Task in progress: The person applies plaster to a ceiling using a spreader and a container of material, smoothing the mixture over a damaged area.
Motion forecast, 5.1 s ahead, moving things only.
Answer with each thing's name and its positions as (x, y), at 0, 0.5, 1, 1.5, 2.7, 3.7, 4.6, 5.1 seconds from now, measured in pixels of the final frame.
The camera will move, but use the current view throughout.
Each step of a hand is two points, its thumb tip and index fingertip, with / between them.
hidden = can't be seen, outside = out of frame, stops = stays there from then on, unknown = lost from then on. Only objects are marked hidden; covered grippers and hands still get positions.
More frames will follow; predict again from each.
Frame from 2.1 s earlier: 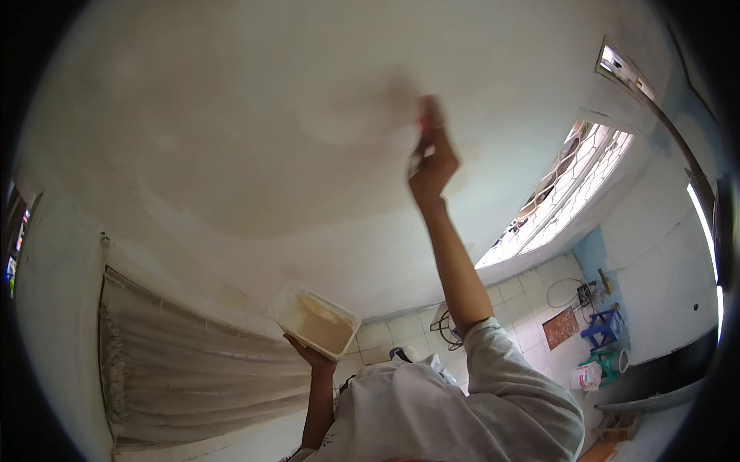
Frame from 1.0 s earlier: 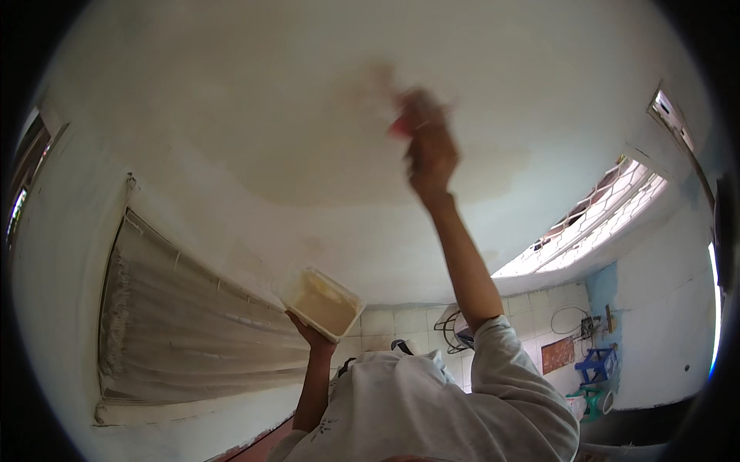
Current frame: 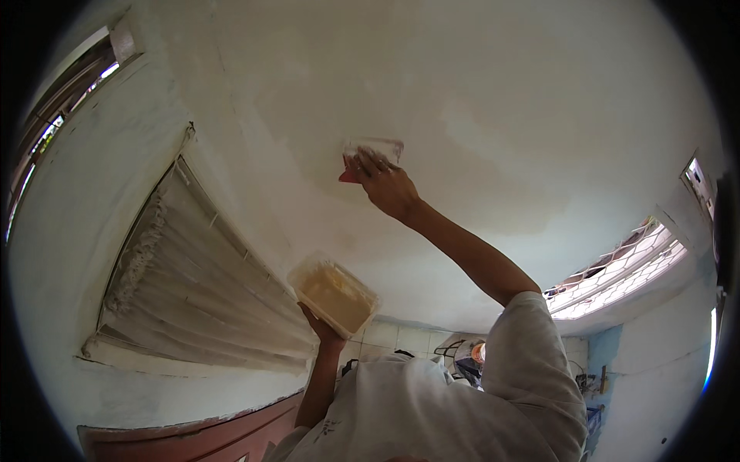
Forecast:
clear plastic plaster container: (334, 296) (338, 293) (328, 313) (354, 306) (344, 298) (340, 288) stops
red plaster spreader: (370, 159) (368, 154) (352, 307) (364, 297) (406, 273) (418, 94) (379, 110) (417, 60)
left hand: (301, 307)/(318, 288) (299, 301)/(320, 280) (289, 320)/(303, 294) (309, 316)/(331, 294) (305, 307)/(321, 288) (300, 299)/(321, 274) (306, 303)/(325, 279) (305, 305)/(323, 282)
right hand: (372, 173)/(352, 152) (365, 171)/(350, 153) (367, 305)/(364, 292) (372, 304)/(377, 301) (424, 272)/(420, 261) (423, 120)/(411, 85) (380, 137)/(369, 112) (410, 98)/(402, 65)

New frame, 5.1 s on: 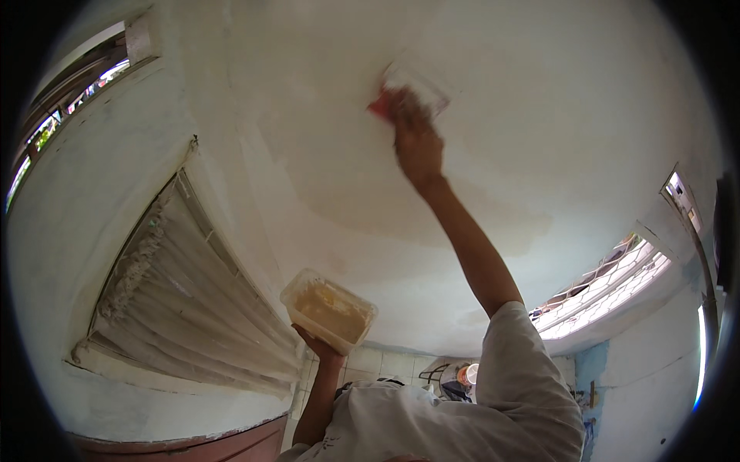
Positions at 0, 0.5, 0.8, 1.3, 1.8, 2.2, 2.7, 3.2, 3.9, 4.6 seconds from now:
clear plastic plaster container: (328, 311) (332, 315) (330, 313) (337, 312) (335, 313) (341, 316) (340, 318) (337, 318) (346, 314) (360, 309)
red plaster spreader: (407, 95) (441, 134) (415, 215) (405, 187) (489, 148) (439, 172) (443, 145) (504, 76) (469, 139) (469, 162)
left hand: (294, 328)/(311, 306) (294, 326)/(313, 303) (295, 324)/(315, 304) (298, 322)/(317, 303) (299, 319)/(319, 300) (305, 321)/(326, 303) (305, 326)/(326, 305) (304, 329)/(324, 308) (313, 322)/(336, 303) unknown
right hand: (400, 130)/(394, 99) (432, 160)/(433, 142) (429, 215)/(423, 209) (428, 187)/(417, 182) (487, 168)/(493, 147) (435, 198)/(426, 169) (432, 172)/(428, 143) (492, 101)/(492, 67) (459, 160)/(464, 131) (460, 184)/(463, 155)

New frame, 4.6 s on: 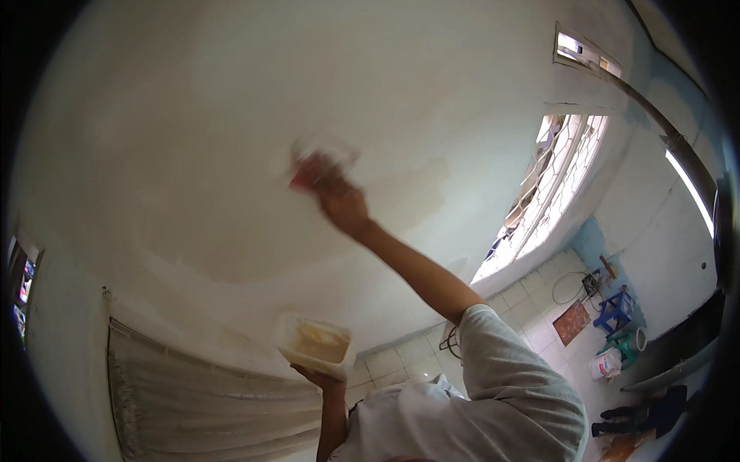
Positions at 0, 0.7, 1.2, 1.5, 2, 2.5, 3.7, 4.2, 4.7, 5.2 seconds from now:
clear plastic plaster container: (318, 341) (326, 331) (337, 328) (343, 315) (356, 319) hidden (362, 322) (329, 351) (308, 362) (304, 366)
red plaster spreader: (320, 164) (288, 183) (394, 66) (342, 177) (341, 92) (473, 32) (375, 20) (272, 228) (262, 256) (220, 198)
right hand: (326, 188)/(308, 163) (295, 206)/(275, 185) (395, 92)/(394, 59) (356, 188)/(332, 175) (346, 122)/(329, 90) (466, 52)/(474, 24) (390, 47)/(375, 9) (283, 241)/(259, 234) (272, 274)/(247, 267) (231, 223)/(205, 209)

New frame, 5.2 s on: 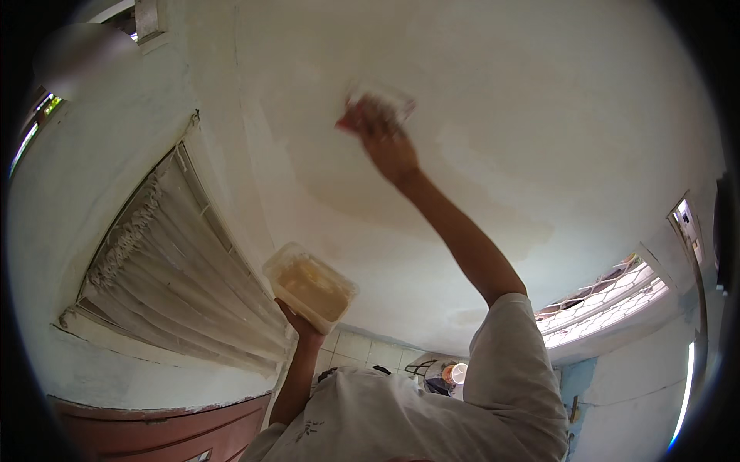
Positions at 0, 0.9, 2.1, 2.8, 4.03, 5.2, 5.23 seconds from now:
clear plastic plaster container: (310, 288) (312, 292) (325, 280) (331, 278) (298, 276) (301, 283) (300, 285)
red plaster spreader: (373, 110) (379, 158) (373, 189) (381, 182) (327, 171) (348, 139) (340, 160)
left hand: (276, 301)/(298, 280) (276, 300)/(299, 280) (286, 287)/(308, 270) (294, 279)/(318, 263) (264, 291)/(284, 271) (265, 300)/(286, 280) (263, 300)/(283, 280)
right hand: (365, 134)/(357, 107) (386, 180)/(365, 158) (371, 209)/(355, 189) (383, 202)/(365, 182) (326, 185)/(315, 170) (344, 165)/(331, 145) (339, 175)/(327, 157)

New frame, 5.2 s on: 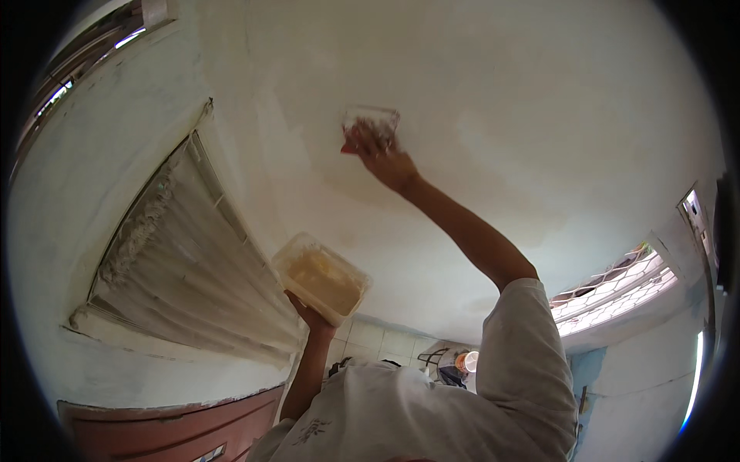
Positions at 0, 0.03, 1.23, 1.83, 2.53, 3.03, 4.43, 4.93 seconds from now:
clear plastic plaster container: (321, 277) (321, 279) (369, 285) (378, 286) (398, 303) (404, 317) (409, 332) (395, 306)
red plaster spreader: (369, 128) (361, 149) (410, 285) (420, 279) (488, 268) (439, 284) (429, 271) (464, 243)
left hand: (285, 295)/(305, 274) (283, 296)/(303, 275) (337, 278)/(352, 273) (349, 280)/(372, 276) (380, 286)/(398, 289) (398, 285)/(412, 293) (411, 299)/(418, 306) (391, 286)/(401, 283)
right hand: (365, 155)/(352, 135) (360, 166)/(347, 147) (416, 297)/(413, 278) (433, 293)/(436, 280) (474, 251)/(470, 253) (445, 277)/(443, 266) (443, 257)/(446, 257) (481, 250)/(475, 249)

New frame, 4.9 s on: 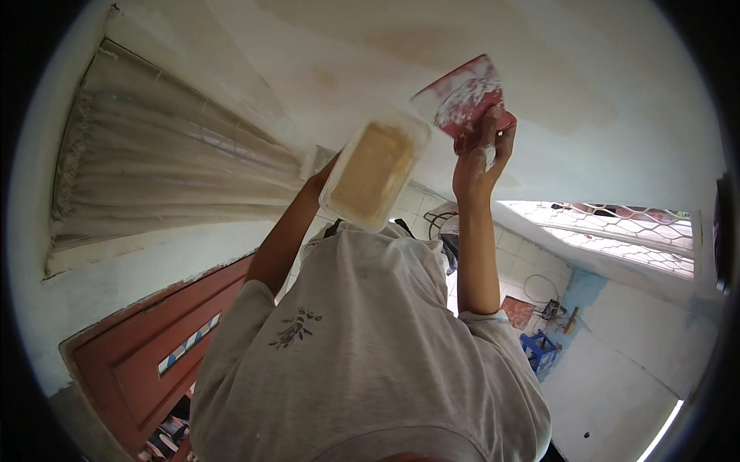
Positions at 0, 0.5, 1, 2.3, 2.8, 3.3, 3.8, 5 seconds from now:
clear plastic plaster container: (375, 169) (376, 158) (380, 162) (360, 150) (363, 150) (353, 157) (353, 147) (359, 157)
red plaster spreader: (465, 102) (382, 161) (388, 167) (380, 142) (371, 146) (360, 145) (433, 140) (617, 88)
left hand: (369, 144)/(387, 141) (344, 121)/(380, 127) (344, 122)/(384, 134) (311, 138)/(344, 125) (308, 147)/(337, 130) (333, 145)/(356, 135) (319, 136)/(338, 120) (319, 146)/(349, 136)
right hand: (488, 117)/(482, 113) (400, 149)/(404, 144) (406, 158)/(407, 159) (389, 159)/(395, 147) (375, 156)/(381, 146) (376, 167)/(380, 148) (456, 139)/(452, 134) (581, 96)/(609, 88)

